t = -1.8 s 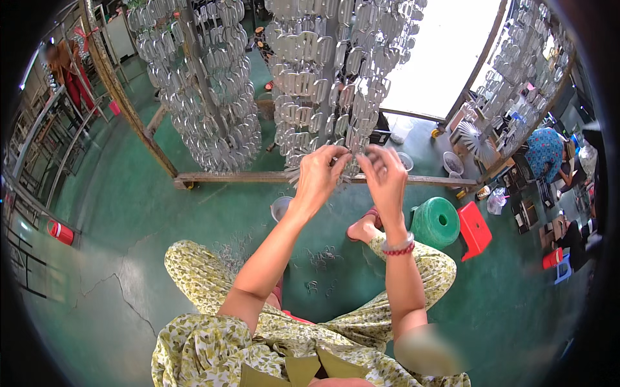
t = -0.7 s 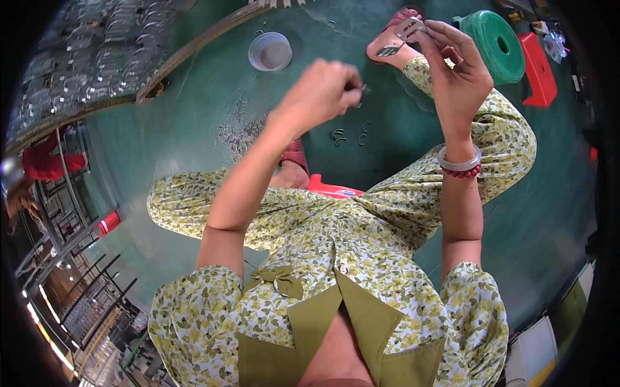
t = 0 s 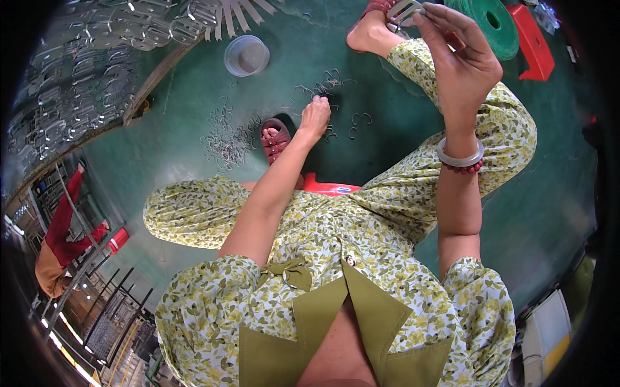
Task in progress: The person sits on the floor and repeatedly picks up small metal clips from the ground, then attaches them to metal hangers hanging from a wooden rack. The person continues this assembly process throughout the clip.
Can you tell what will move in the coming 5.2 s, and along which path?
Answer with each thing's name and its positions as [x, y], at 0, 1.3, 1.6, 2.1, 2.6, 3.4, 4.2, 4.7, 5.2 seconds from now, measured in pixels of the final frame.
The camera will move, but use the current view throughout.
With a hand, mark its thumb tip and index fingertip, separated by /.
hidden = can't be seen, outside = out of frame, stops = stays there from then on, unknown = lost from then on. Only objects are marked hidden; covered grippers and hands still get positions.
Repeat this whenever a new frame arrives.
linked pair of silver metal buckles: [402, 14] [227, 22] [205, 26] [191, 47] outside hidden [162, 35] [254, 38] [323, 55]
left hand: [325, 106]/[322, 104] [217, 12]/[220, 2] [182, 4]/outside outside outside unknown

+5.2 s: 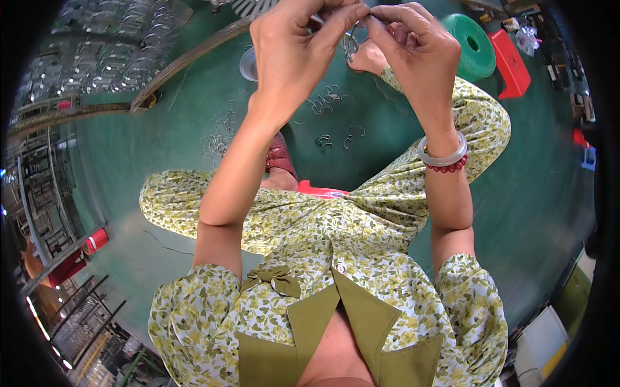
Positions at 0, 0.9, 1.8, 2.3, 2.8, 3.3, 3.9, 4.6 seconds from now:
linked pair of silver metal buckles: [353, 39] [425, 43] [413, 50] [410, 49] [394, 54] [345, 37] [289, 17] outside
small wire hook: hidden hidden [305, 103] [301, 101] [303, 85] [318, 1] outside hidden
left hand: [351, 11]/[344, 4] [340, 104]/[339, 99] [301, 104]/[301, 99] [300, 97]/[301, 92] [301, 93]/[297, 93] [313, 13]/[310, 6] outside outside
right hand: [372, 19]/[374, 14] [439, 51]/[446, 47] [433, 53]/[441, 48] [432, 53]/[441, 47] [414, 58]/[418, 53] [362, 32]/[363, 29] outside unknown

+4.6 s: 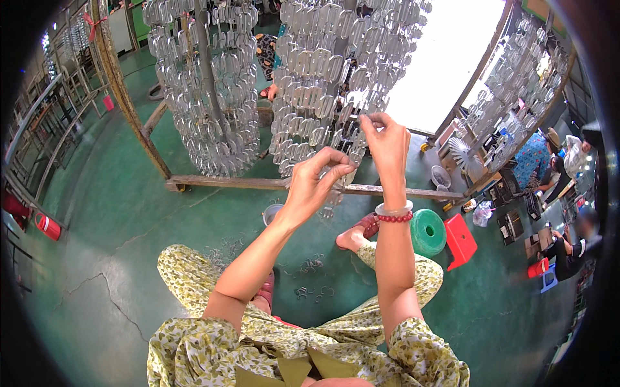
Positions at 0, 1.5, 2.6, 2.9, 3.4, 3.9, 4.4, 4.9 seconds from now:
linked pair of silver metal buckles: [335, 193] hidden [369, 167] [358, 172] [348, 178] [350, 177] [359, 183] [356, 187]
left hand: [347, 168]/[345, 163] [365, 139]/[363, 136] [358, 151]/[358, 142] [300, 195]/[298, 191] [277, 253]/[279, 251] [277, 265]/[277, 263] [343, 212]/[344, 212] [346, 194]/[349, 196]
right hand: [364, 118]/[370, 121] [375, 125]/[374, 126] [356, 180]/[361, 177] [353, 181]/[358, 176] [348, 180]/[350, 177] [350, 182]/[354, 178] [359, 185]/[361, 184] [355, 192]/[358, 189]

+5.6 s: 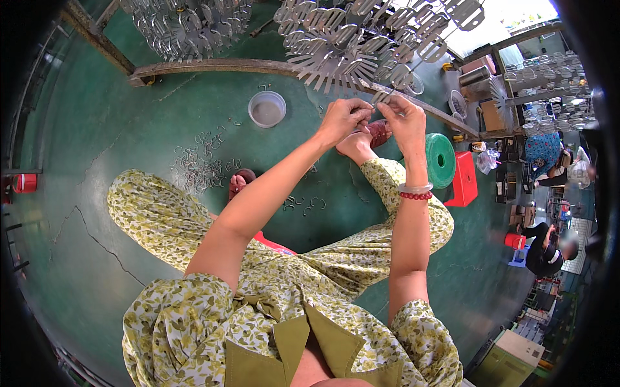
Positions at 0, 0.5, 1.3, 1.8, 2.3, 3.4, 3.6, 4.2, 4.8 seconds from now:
linked pair of silver metal buckles: [384, 97] [385, 80] [386, 74] [385, 80] [382, 80] [368, 69] [367, 70] [376, 80] [387, 74]
left hand: [370, 111]/[370, 110] [346, 85]/[353, 85] [348, 83]/[354, 85] [345, 88]/[353, 89] [344, 91]/[352, 91] [352, 92]/[352, 86] [355, 95]/[350, 85] [352, 89]/[355, 83] [346, 100]/[350, 90]
right hand: [381, 104]/[385, 102] [383, 89]/[389, 91] [375, 88]/[381, 85] [374, 92]/[380, 88] [372, 90]/[379, 89] [351, 73]/[361, 70] [358, 74]/[363, 75] [379, 82]/[378, 85] [383, 78]/[386, 84]

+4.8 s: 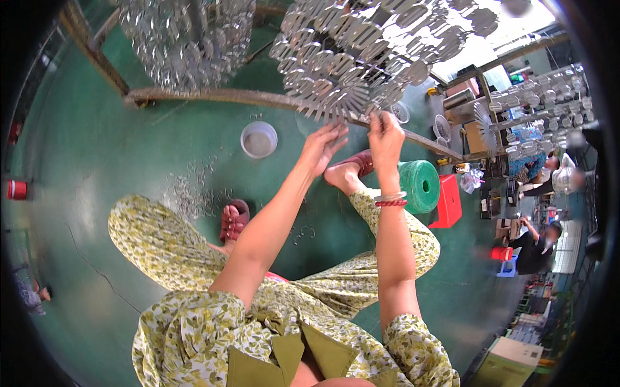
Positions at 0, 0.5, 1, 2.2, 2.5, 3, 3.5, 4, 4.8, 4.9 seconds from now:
linked pair of silver metal buckles: [376, 110] [361, 121] [369, 122] [370, 181] [385, 185] [395, 188] [390, 185] [359, 182] [352, 180] [352, 179]
small wire hook: hidden hidden hidden hidden hidden hidden [278, 194] [355, 157] [371, 158] [369, 160]
left hand: [336, 134]/[340, 124] [363, 119]/[361, 108] [374, 103]/[371, 95] [349, 185]/[347, 182] [265, 227]/[263, 226] [267, 209]/[266, 206] [271, 197]/[274, 195] [348, 167]/[346, 165] [361, 168]/[361, 159] [362, 164]/[363, 156]
right hand: [372, 114]/[374, 120] [352, 127]/[360, 128] [382, 125]/[394, 116] [378, 184]/[381, 177] [395, 186]/[399, 180] [405, 190]/[409, 185] [400, 187]/[403, 182] [368, 182]/[370, 174] [366, 168]/[370, 158] [366, 169]/[372, 158]

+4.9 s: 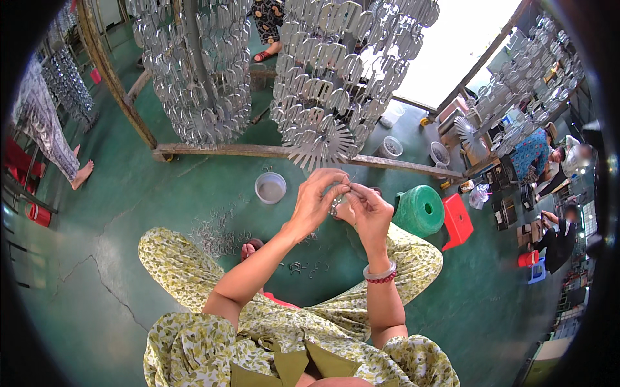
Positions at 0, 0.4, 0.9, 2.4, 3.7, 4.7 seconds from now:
linked pair of silver metal buckles: [339, 202] [347, 167] [352, 153] hidden [394, 194] [371, 205]
small wire hook: hidden hidden hidden hidden [299, 239] [323, 198]
left hand: [344, 188]/[344, 181] [346, 157]/[347, 154] [357, 133]/[357, 130] [375, 124]/[369, 122] [296, 244]/[294, 241] [322, 205]/[320, 208]
right hand: [350, 192]/[353, 182] [359, 115]/[368, 111] [366, 113]/[371, 115] [398, 122]/[394, 143] [402, 194]/[410, 187] [381, 207]/[385, 196]

